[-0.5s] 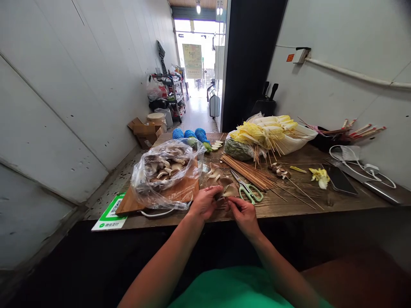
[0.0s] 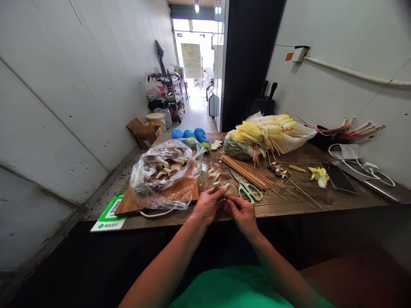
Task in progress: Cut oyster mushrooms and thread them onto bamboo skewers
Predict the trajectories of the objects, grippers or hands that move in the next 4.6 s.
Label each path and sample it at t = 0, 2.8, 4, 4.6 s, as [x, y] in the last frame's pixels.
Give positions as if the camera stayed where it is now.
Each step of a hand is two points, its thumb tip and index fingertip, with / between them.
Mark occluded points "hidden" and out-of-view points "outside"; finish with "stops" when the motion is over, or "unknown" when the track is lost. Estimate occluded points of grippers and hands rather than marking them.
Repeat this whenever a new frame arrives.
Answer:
bamboo skewer threaded with mushrooms: [222, 193] [285, 161] [281, 168] [283, 171]
left hand: [227, 189]/[225, 191] [217, 191]/[218, 188] [224, 181]/[223, 177] [219, 171]/[218, 166]
right hand: [228, 201]/[223, 199] [296, 170]/[291, 170] [281, 180]/[280, 183] [288, 182]/[285, 182]

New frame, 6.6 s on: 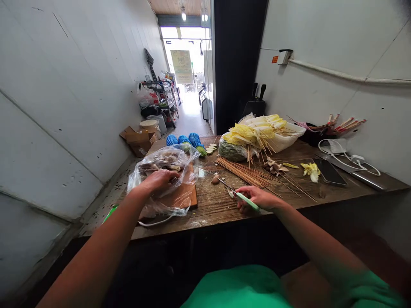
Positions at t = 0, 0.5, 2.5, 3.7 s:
green-handled scissors: [240, 196] [220, 173] [255, 203] [258, 196]
oyster mushroom piece: hidden [169, 174] hidden [213, 193]
right hand: [239, 206]/[234, 197] [213, 175]/[216, 168] [245, 207]/[249, 208] [249, 195]/[248, 200]

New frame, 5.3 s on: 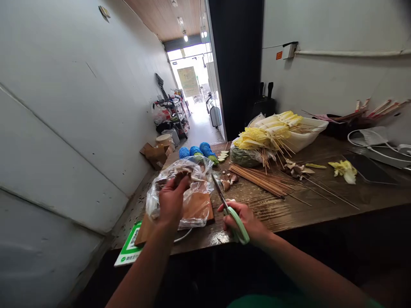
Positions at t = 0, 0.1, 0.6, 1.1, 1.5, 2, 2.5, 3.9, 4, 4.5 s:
green-handled scissors: [231, 214] [243, 215] [263, 216] [265, 216] [274, 216] [276, 217] [277, 216] [284, 232] [284, 232] [276, 224]
oyster mushroom piece: [182, 177] [203, 182] [228, 187] [228, 188] [228, 188] [225, 197] stops
left hand: [187, 179]/[186, 175] [207, 180]/[204, 179] [234, 186]/[230, 189] unknown
right hand: [222, 218]/[219, 211] [234, 222]/[232, 214] [250, 211]/[257, 220] [253, 211]/[257, 220] [261, 207]/[261, 217] [270, 205]/[263, 214] [272, 204]/[263, 214] [273, 221]/[270, 231] [272, 221]/[270, 232] [265, 219]/[266, 230]

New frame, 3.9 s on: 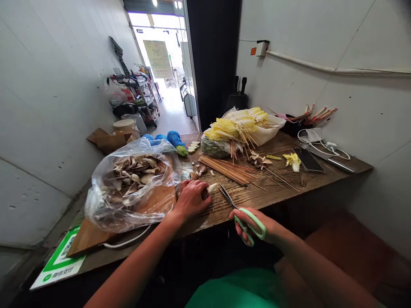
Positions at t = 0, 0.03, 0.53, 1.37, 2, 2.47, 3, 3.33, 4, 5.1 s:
green-handled scissors: [242, 218] [242, 218] [236, 212] [239, 213] [241, 209] [241, 211] [222, 216] [225, 215] [233, 213] [224, 215]
oyster mushroom piece: [211, 189] [211, 189] [211, 191] [189, 184] [182, 191] [182, 191] hidden hidden hidden hidden
oyster mushroom piece: hidden hidden hidden hidden hidden hidden [181, 179] [193, 183] hidden hidden
left hand: [210, 196]/[210, 188] [211, 196]/[211, 188] [211, 198]/[211, 191] [190, 184]/[190, 180] [155, 174]/[155, 175] [146, 169]/[148, 167] [186, 185]/[179, 171] [199, 189]/[189, 176] unknown
right hand: [233, 209]/[231, 219] [233, 210]/[231, 219] [226, 209]/[228, 218] [232, 203]/[229, 213] [238, 197]/[230, 209] [238, 198]/[230, 211] [215, 212]/[213, 218] [214, 210]/[218, 219] [223, 201]/[222, 211] [218, 209]/[213, 216]

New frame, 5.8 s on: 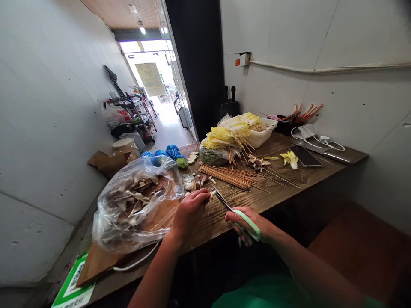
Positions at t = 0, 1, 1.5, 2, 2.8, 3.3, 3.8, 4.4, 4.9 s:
green-handled scissors: [238, 219] [241, 216] [240, 216] [240, 217] [234, 218] [233, 220] [229, 224] [237, 219] [235, 221]
oyster mushroom piece: [209, 196] [187, 200] [187, 200] hidden hidden hidden hidden hidden hidden
oyster mushroom piece: hidden hidden hidden hidden hidden hidden [184, 200] [194, 191] [189, 195]
left hand: [207, 201]/[212, 196] [172, 194]/[175, 191] [142, 208]/[138, 211] [186, 192]/[187, 186] [131, 250]/[146, 231] [131, 231]/[133, 228] [185, 204]/[184, 199] [192, 195]/[194, 190] [147, 218]/[140, 220]
right hand: [226, 213]/[226, 222] [237, 205]/[229, 218] [236, 205]/[228, 218] [234, 207]/[227, 219] [228, 210]/[221, 220] [227, 210]/[221, 222] [222, 220]/[219, 226] [227, 215]/[227, 221] [227, 214]/[226, 222]

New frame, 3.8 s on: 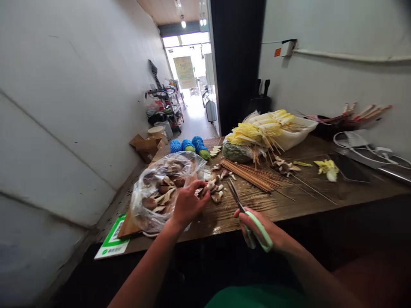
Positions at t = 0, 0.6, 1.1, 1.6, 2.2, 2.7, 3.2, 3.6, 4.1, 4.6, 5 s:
green-handled scissors: [248, 220] [256, 217] [254, 219] [249, 221] [259, 216] [258, 213] [260, 212] [259, 212] [258, 213] [251, 217] [250, 216]
oyster mushroom piece: [207, 187] [216, 181] [211, 184] [211, 184] hidden hidden hidden hidden hidden hidden hidden
oyster mushroom piece: hidden hidden hidden [188, 182] [231, 185] [209, 175] hidden hidden hidden hidden hidden
oyster mushroom piece: hidden hidden hidden hidden hidden hidden hidden hidden [173, 179] [221, 181] [226, 186]
left hand: [207, 191]/[206, 186] [214, 185]/[216, 180] [173, 196]/[167, 196] [192, 184]/[189, 182] [235, 188]/[234, 185] [208, 174]/[210, 170] unknown
right hand: [241, 215]/[236, 219] [247, 211]/[245, 217] [246, 210]/[244, 217] [242, 215]/[240, 222] [249, 209]/[253, 222] [257, 202]/[247, 210] [258, 201]/[246, 208] [258, 201]/[246, 209] [257, 201]/[246, 209] [243, 213]/[242, 220] [240, 210]/[243, 221]

